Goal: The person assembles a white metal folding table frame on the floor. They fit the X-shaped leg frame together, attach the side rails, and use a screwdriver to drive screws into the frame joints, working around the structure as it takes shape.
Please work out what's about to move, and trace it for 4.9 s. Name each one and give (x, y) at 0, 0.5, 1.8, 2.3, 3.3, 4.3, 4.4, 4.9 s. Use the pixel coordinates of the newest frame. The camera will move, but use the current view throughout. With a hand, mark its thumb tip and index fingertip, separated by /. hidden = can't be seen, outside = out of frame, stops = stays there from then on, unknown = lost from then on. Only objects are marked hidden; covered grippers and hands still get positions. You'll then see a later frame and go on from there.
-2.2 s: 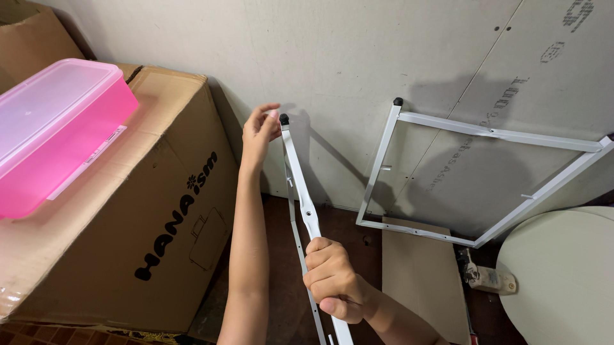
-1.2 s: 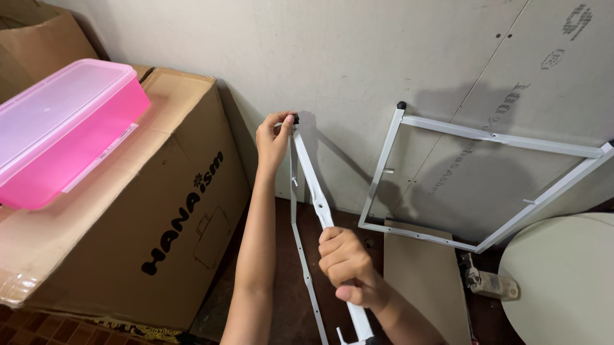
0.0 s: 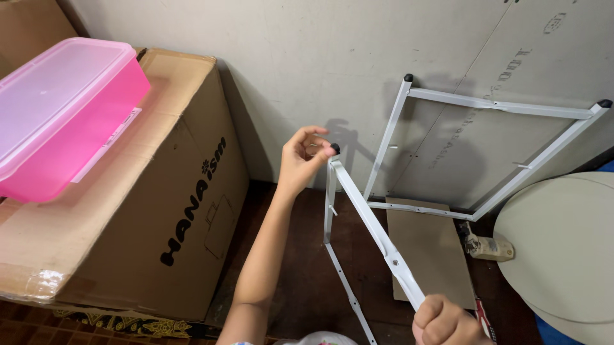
white metal rectangular leg frame with black feet: (394, 262) (389, 289) (401, 262) (402, 263) (400, 265) stops
left hand: (332, 149)/(327, 133) (341, 167)/(327, 158) (341, 152)/(339, 150) (339, 159)/(346, 159) (336, 158)/(338, 158) (348, 157)/(339, 154) (353, 157)/(344, 155) (348, 158)/(348, 156)
right hand: (432, 343)/outside outside outside outside outside outside outside outside

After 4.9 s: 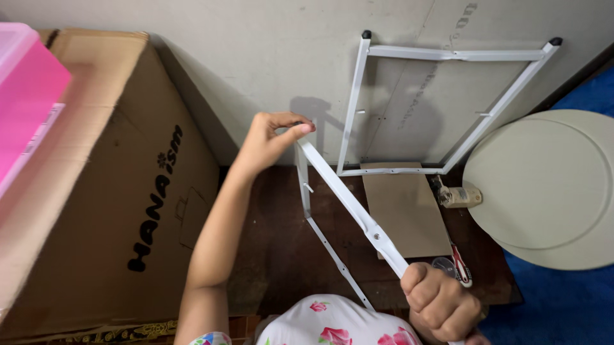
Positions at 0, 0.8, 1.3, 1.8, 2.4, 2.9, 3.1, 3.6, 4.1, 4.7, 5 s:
white metal rectangular leg frame with black feet: (376, 236) (353, 255) (368, 228) (322, 177) (272, 164) (270, 150) (251, 164) (231, 168) (239, 161) (139, 204) (98, 213)
white metal rectangular leg frame with black feet: (456, 55) (456, 55) (456, 55) (456, 55) (456, 55) (456, 55) (456, 55) (456, 55) (432, 67) (414, 61) (375, 96)
left hand: (310, 128)/(311, 125) (254, 150)/(256, 160) (303, 185)/(292, 163) (360, 311)/(367, 282) (340, 280)/(341, 282) (320, 278)/(323, 274) (308, 284)/(310, 280) (284, 288)/(288, 311) (267, 293)/(273, 316) outside outside
right hand: (477, 342)/(445, 323) outside/(436, 341) (464, 331)/(432, 313) (398, 263)/(365, 254) (314, 247)/(306, 239) (432, 161)/(437, 145) (511, 143)/(527, 128) (526, 95)/(525, 94) (527, 97)/(515, 103) (536, 118)/(524, 118) (496, 157)/(485, 157)

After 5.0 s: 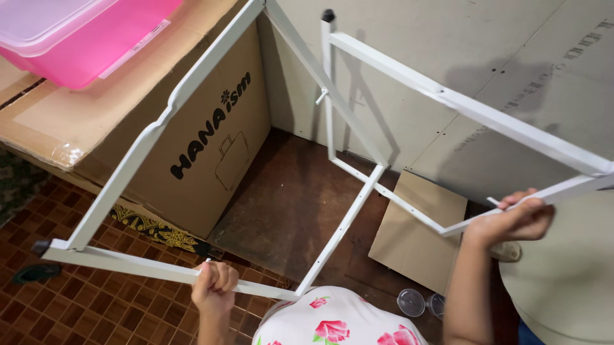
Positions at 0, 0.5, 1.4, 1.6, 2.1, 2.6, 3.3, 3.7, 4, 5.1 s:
white metal rectangular leg frame with black feet: (167, 111) (244, 95) (282, 65) (272, 72) (236, 123) (223, 126) (282, 100) (324, 105) (358, 114) (326, 104)
white metal rectangular leg frame with black feet: (441, 93) (424, 37) (335, 100) (374, 84) (408, 94) (484, 88) (565, 153) (448, 148) (433, 137) (332, 115)
left hand: (204, 263)/(207, 289) (239, 241)/(236, 265) (268, 206)/(258, 230) (257, 212)/(248, 235) (209, 255)/(206, 273) (191, 260)/(187, 280) (261, 232)/(258, 255) (283, 228)/(279, 249) (295, 229)/(286, 250) (278, 213)/(271, 235)
right hand: (541, 198)/(530, 197) (483, 185)/(474, 185) (430, 206)/(427, 200) (449, 198)/(443, 197) (489, 216)/(483, 209) (539, 234)/(529, 221) (578, 321)/(555, 297) (508, 267)/(490, 253) (499, 254)/(484, 241) (406, 206)/(402, 197)

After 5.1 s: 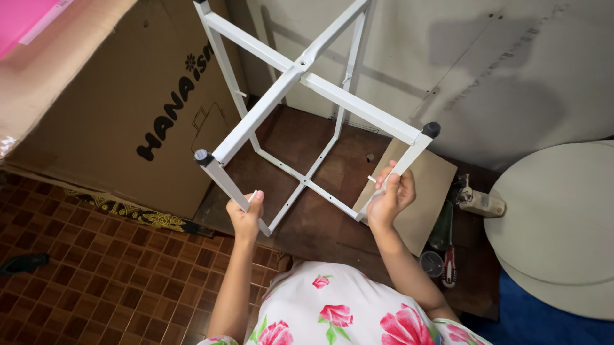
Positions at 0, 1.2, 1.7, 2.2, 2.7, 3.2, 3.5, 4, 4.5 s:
white metal rectangular leg frame with black feet: (302, 64) (316, 122) (319, 136) (327, 136) (332, 146) (329, 137) (324, 135) (331, 146) (332, 149)
white metal rectangular leg frame with black feet: (306, 77) (320, 116) (322, 121) (325, 118) (329, 126) (329, 118) (325, 118) (329, 128) (330, 130)
left hand: (260, 191)/(254, 215) (293, 197)/(297, 181) (291, 198)/(297, 180) (289, 197)/(299, 179) (290, 195)/(300, 179) (290, 197)/(299, 177) (290, 197)/(297, 177) (291, 190)/(294, 179) (289, 193)/(293, 180)
right hand: (395, 174)/(391, 164) (383, 215)/(394, 200) (387, 213)/(403, 190) (393, 208)/(406, 186) (390, 214)/(408, 195) (382, 220)/(403, 202) (378, 219)/(399, 200) (383, 219)/(403, 200) (405, 225)/(396, 197)

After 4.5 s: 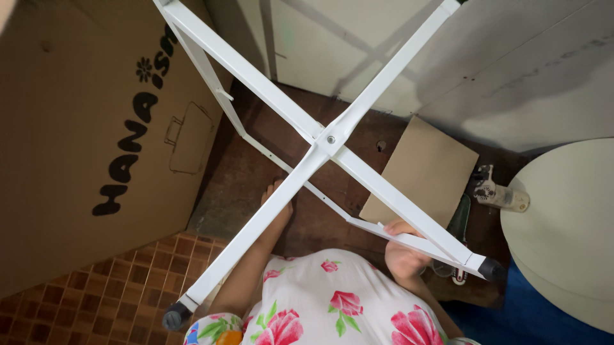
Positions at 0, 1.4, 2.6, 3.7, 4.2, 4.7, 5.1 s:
white metal rectangular leg frame with black feet: (331, 139) (323, 190) (322, 180) (300, 124) (306, 123) (307, 120) (307, 129)
white metal rectangular leg frame with black feet: (328, 143) (324, 197) (321, 187) (297, 127) (305, 127) (306, 125) (305, 132)
left hand: (284, 194)/(287, 179) (282, 201)/(288, 179) (283, 198)/(290, 175) (308, 173)/(242, 133) (290, 168)/(297, 104) (293, 167)/(301, 102) (310, 170)/(299, 104)
right hand: (422, 264)/(411, 224) (305, 151)/(311, 150) (307, 142)/(312, 144) (312, 134)/(305, 123) (318, 129)/(311, 117) (317, 130)/(312, 120) (317, 130)/(314, 125)

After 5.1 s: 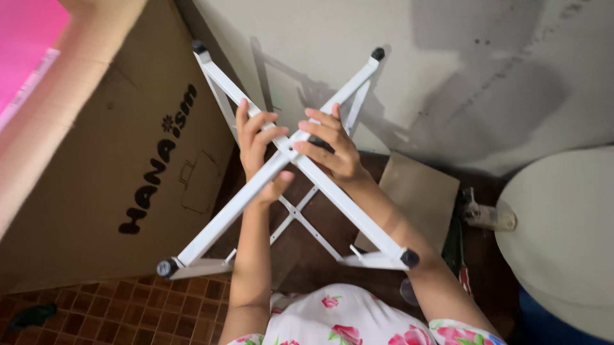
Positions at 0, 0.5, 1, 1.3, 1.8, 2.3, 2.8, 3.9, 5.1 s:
white metal rectangular leg frame with black feet: (291, 149) (287, 161) (286, 162) (283, 161) (281, 154) (282, 153) (286, 159) (293, 166) (290, 163)
white metal rectangular leg frame with black feet: (290, 151) (286, 164) (285, 167) (282, 166) (276, 157) (278, 158) (281, 160) (289, 166) (285, 162)
left hand: (290, 172)/(283, 131) (297, 179)/(277, 135) (296, 185)/(276, 139) (292, 185)/(272, 142) (270, 174)/(274, 141) (276, 170)/(266, 140) (274, 169)/(274, 143) (296, 178)/(277, 144) (271, 175)/(281, 153)
right hand: (299, 150)/(295, 145) (291, 174)/(291, 156) (287, 168)/(288, 156) (283, 171)/(285, 156) (283, 162)/(285, 148) (289, 161)/(286, 149) (290, 168)/(291, 155) (297, 171)/(300, 158) (296, 167)/(296, 159)

